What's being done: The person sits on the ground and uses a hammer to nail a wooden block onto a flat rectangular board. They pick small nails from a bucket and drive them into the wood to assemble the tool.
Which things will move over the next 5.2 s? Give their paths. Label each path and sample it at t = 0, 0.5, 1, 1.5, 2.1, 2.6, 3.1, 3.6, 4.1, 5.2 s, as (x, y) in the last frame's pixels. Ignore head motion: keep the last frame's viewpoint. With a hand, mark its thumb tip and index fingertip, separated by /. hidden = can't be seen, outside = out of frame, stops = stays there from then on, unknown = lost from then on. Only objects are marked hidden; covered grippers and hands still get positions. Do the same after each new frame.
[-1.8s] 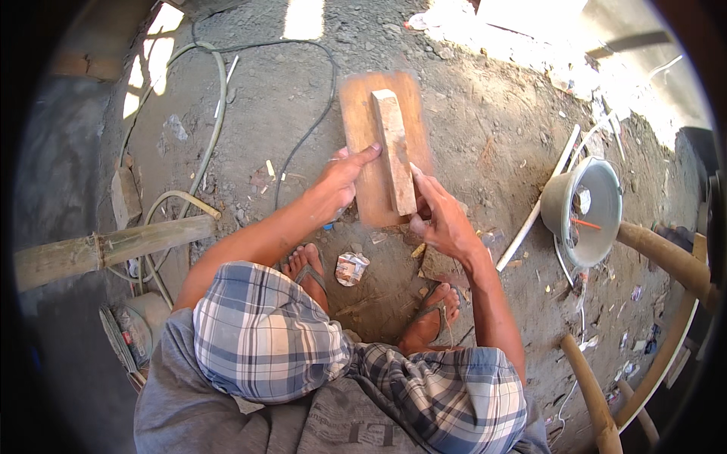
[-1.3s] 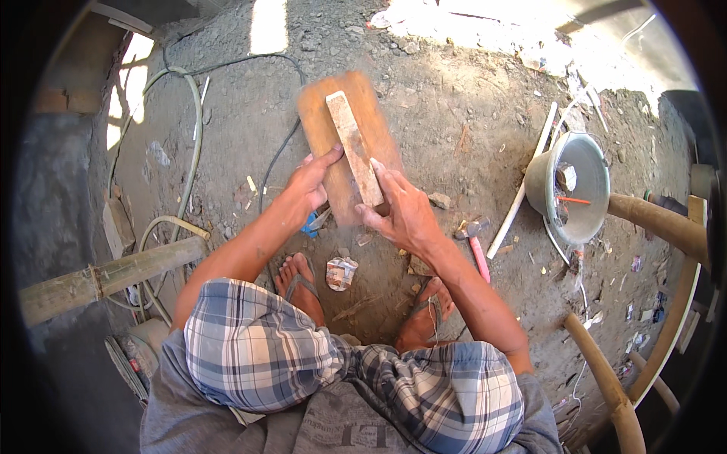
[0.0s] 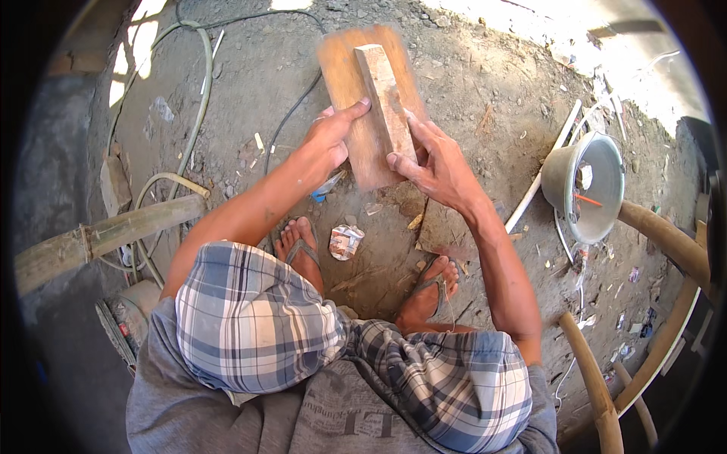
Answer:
flat rectangular brown board: (373, 104) (371, 105) (373, 92) (375, 90) (370, 104) (371, 97) (368, 83) (364, 99) (371, 129) (335, 172)
wooden block: (386, 104) (386, 108) (385, 103) (389, 106) (380, 107) (379, 102) (373, 94) (367, 103) (383, 114) (438, 125)
left hand: (371, 99)/(370, 98) (367, 99)/(361, 100) (369, 101)/(367, 102) (370, 100)/(371, 101) (365, 99)/(367, 100) (362, 97)/(364, 96) (355, 81)/(357, 83) (360, 85)/(358, 93) (357, 77)/(368, 99) (300, 165)/(304, 164)
right hand: (394, 161)/(406, 117) (394, 167)/(409, 117) (394, 171)/(409, 116) (398, 172)/(412, 116) (405, 168)/(417, 119) (395, 174)/(411, 139) (397, 172)/(413, 136) (398, 187)/(404, 142) (409, 155)/(402, 124) (462, 162)/(477, 159)

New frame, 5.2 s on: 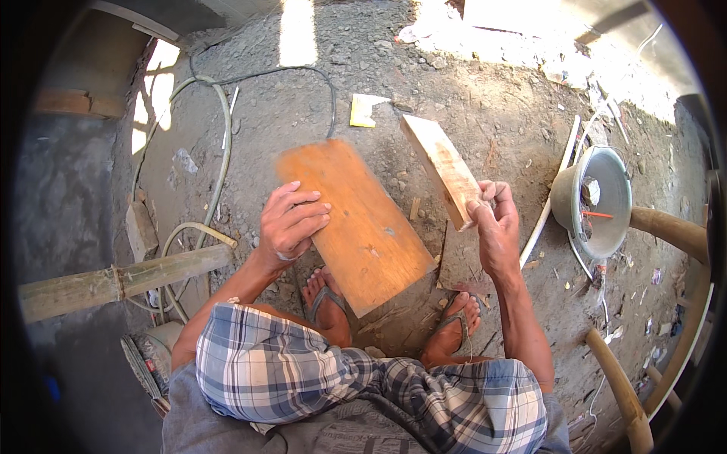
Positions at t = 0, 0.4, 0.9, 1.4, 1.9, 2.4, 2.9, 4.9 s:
flat rectangular brown board: (353, 224) (360, 225) (368, 243) (361, 263) (375, 195) (378, 162) (373, 159) (379, 182)
wooden block: (443, 170) (390, 185) (371, 214) (359, 235) (370, 186) (377, 164) (376, 166) (372, 188)
left hand: (321, 219)/(324, 218) (326, 218)/(332, 214) (334, 223)/(330, 213) (344, 242)/(327, 228) (351, 201)/(343, 199) (353, 189)/(340, 202) (355, 187)/(339, 200) (349, 184)/(330, 193)
right hand: (469, 203)/(482, 198) (424, 230)/(426, 194) (395, 242)/(388, 211) (395, 266)/(361, 241) (379, 262)/(385, 225) (403, 240)/(411, 224) (404, 241)/(409, 227) (403, 272)/(371, 269)

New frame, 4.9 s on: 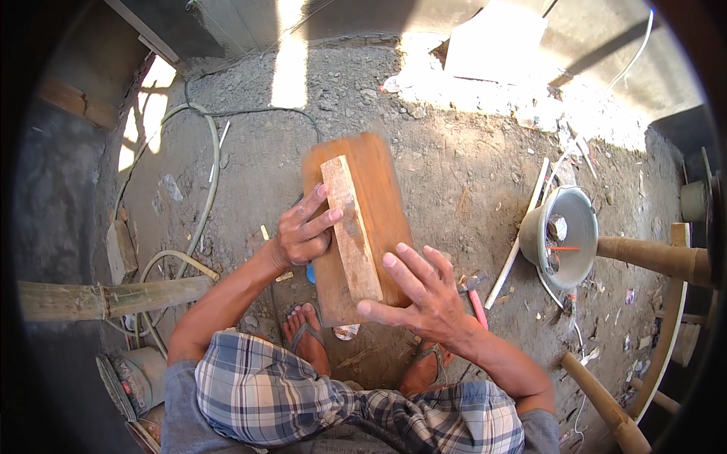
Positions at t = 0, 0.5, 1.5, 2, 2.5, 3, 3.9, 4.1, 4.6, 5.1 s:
flat rectangular brown board: (359, 227) (360, 229) (357, 257) (333, 281) (335, 283) (334, 279) (340, 273) stops
wooden block: (352, 233) (355, 235) (370, 241) hidden hidden hidden hidden hidden hidden hidden
left hand: (331, 228)/(313, 236) (336, 240)/(332, 240) (339, 250)/(359, 222) (328, 275)/(328, 264) (337, 269)/(335, 263) (337, 264)/(338, 246) (359, 275)/(366, 262) stops
right hand: (381, 309)/(354, 306) (370, 313)/(344, 307) (382, 312)/(375, 259) (378, 265)/(373, 248) (378, 257)/(383, 252) (376, 254)/(383, 252) (395, 247)/(399, 246) (474, 276)/(477, 272) (454, 320)/(457, 320) (455, 315)/(458, 314)

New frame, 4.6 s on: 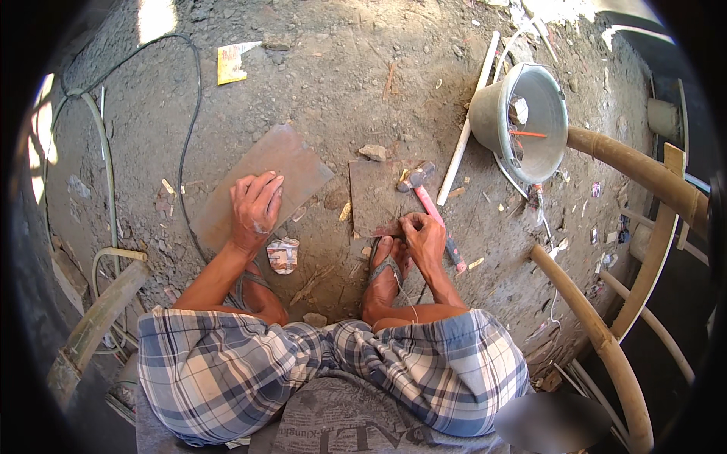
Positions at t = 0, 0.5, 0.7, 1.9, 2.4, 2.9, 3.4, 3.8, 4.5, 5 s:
hammer with pink handle: (435, 216) (435, 216) (435, 216) (435, 216) (435, 216) (435, 216) (435, 216) (435, 216) (432, 210) (349, 188)
small nail: hidden hidden hidden (296, 186) (296, 180) (296, 175) (295, 170) hidden hidden (287, 168)
left hand: (278, 193)/(280, 177) (278, 194)/(280, 177) (278, 195)/(281, 178) (291, 196)/(288, 179) (287, 197)/(287, 186) (283, 197)/(284, 185) (287, 173)/(288, 160) stops
right hand: (405, 222)/(408, 220) (404, 217)/(408, 215) (401, 218)/(406, 217) (303, 189)/(304, 170) (305, 169)/(315, 158) (299, 168)/(308, 163) (300, 169)/(310, 163) (305, 166)/(309, 159) (440, 242)/(449, 234) (383, 224)/(387, 213)

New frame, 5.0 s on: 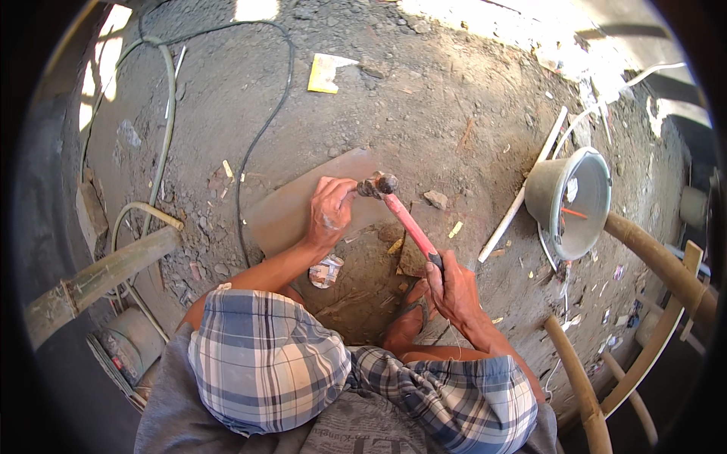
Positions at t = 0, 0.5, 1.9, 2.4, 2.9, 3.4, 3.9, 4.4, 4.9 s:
flat rectangular brown board: (318, 204) (318, 204) (318, 204) (318, 204) (318, 204) (318, 204) (317, 201) (315, 198) (361, 125)
hammer with pink handle: (411, 227) (419, 228) (410, 218) (412, 226) (404, 221) (500, 249) (499, 256) stops
left hand: (354, 194)/(357, 186) (359, 196)/(360, 189) (379, 212)/(344, 155) (383, 213)/(345, 155) (381, 212)/(337, 155) (318, 243)/(321, 185) (247, 256)/(265, 222) (250, 229)/(264, 217) (341, 92)/(331, 98)
right hand: (431, 268)/(437, 258) (433, 262)/(444, 255) (429, 258)/(434, 249) (428, 257)/(438, 252) (427, 255)/(441, 252) (496, 277)/(508, 266) (446, 263)/(449, 260) (444, 264)/(447, 264) (456, 263)/(457, 260)

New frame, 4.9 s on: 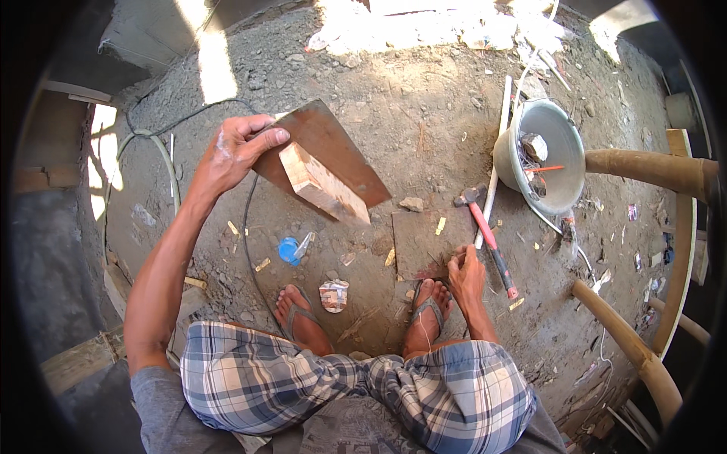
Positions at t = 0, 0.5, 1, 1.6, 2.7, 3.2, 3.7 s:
flat rectangular brown board: (320, 159) (335, 214) (335, 220) (341, 232) (318, 239) (295, 234) (343, 238)
wooden block: (325, 185) (342, 211) (336, 226) (342, 236) (337, 241) (322, 234) hidden
left hand: (289, 136)/(286, 144) (314, 157)/(313, 161) (306, 186)/(313, 184) (315, 191)/(324, 193) (289, 198)/(321, 162) (272, 186)/(295, 170) (344, 205)/(337, 203)
right hand: (455, 259)/(456, 256) (354, 248)/(364, 219) (379, 202)/(379, 192) (337, 227)/(348, 202) (342, 240)/(330, 214) (382, 211)/(376, 197) (371, 204)/(370, 196)

